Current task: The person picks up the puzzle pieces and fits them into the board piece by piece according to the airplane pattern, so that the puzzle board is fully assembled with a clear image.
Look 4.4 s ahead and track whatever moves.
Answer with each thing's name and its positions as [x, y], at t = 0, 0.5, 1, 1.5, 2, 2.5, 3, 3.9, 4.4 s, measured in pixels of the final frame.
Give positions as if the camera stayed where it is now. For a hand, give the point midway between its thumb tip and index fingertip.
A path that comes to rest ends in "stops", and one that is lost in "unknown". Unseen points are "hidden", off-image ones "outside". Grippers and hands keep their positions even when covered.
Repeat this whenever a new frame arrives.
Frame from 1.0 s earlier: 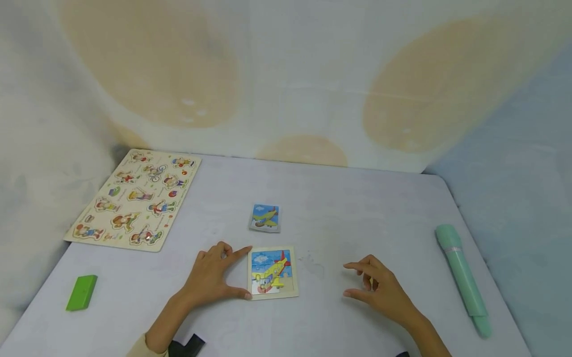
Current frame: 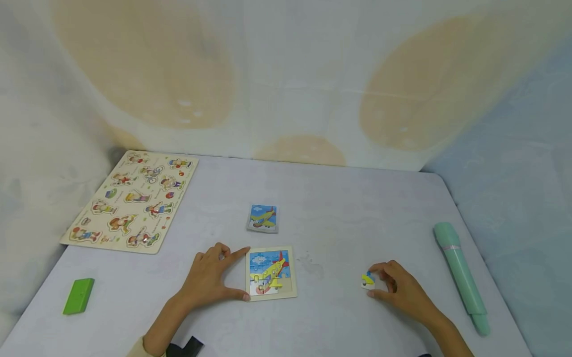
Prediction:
yellow, blue and white puzzle piece: [368, 282] [367, 282] [370, 292] [368, 292] [357, 289] [327, 285] [302, 285] [284, 283] [284, 284]
right hand: [370, 284] [369, 284] [370, 293] [370, 295] [357, 291] [329, 287] [302, 288] [285, 284] [285, 283]

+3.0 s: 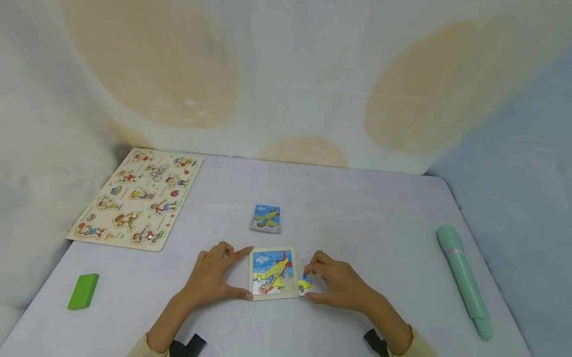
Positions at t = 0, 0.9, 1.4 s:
yellow, blue and white puzzle piece: [305, 286] [287, 283] [287, 284]
right hand: [305, 288] [288, 284] [287, 283]

